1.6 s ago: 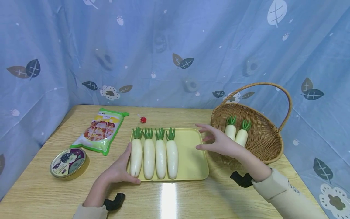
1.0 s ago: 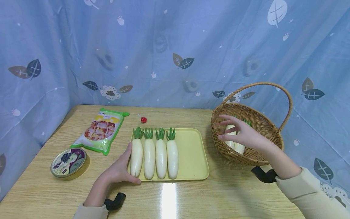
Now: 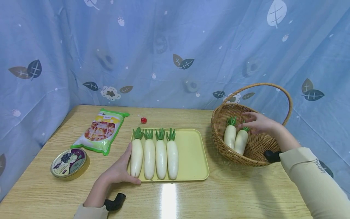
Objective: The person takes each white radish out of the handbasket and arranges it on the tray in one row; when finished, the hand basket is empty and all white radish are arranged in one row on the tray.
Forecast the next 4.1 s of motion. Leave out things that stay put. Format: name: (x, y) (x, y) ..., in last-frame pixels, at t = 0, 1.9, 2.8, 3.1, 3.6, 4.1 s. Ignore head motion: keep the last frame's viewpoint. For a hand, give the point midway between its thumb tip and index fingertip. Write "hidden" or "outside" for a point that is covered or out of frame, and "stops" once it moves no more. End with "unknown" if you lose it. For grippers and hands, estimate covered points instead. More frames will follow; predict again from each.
white radish with green top: (241, 141) (242, 143) (247, 129) (249, 130) (240, 141) (215, 154)
right hand: (243, 119) (240, 135) (246, 119) (247, 119) (238, 128) (211, 142)

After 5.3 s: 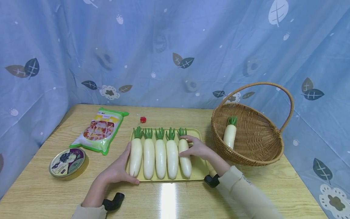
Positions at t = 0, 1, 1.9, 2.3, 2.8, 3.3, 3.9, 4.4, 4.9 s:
white radish with green top: (230, 136) (230, 136) (230, 136) (230, 136) (230, 136) (229, 136) (230, 136) (234, 129) (240, 124)
right hand: (180, 147) (183, 142) (219, 121) (231, 119) (233, 121) (229, 128) (229, 130) (234, 120) (241, 112)

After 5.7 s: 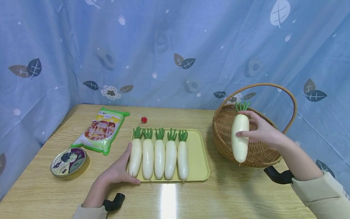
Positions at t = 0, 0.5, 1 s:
white radish with green top: (240, 136) (230, 146) (210, 156)
right hand: (240, 122) (229, 133) (207, 144)

